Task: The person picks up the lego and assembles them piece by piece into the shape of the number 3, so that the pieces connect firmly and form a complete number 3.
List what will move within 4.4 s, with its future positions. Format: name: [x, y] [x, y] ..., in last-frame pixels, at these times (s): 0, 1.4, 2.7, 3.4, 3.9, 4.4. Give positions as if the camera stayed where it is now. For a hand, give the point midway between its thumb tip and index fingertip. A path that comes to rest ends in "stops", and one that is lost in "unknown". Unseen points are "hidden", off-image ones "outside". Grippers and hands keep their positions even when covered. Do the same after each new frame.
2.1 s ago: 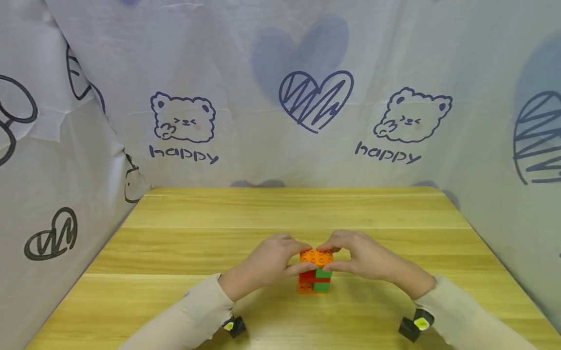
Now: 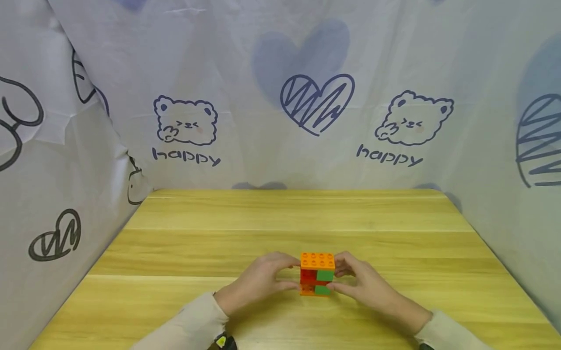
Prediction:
orange, green and red lego assembly: [317, 275] [316, 265] [317, 255] stops
left hand: [299, 272] [304, 261] [304, 250] stops
right hand: [323, 270] [322, 254] [321, 245] stops

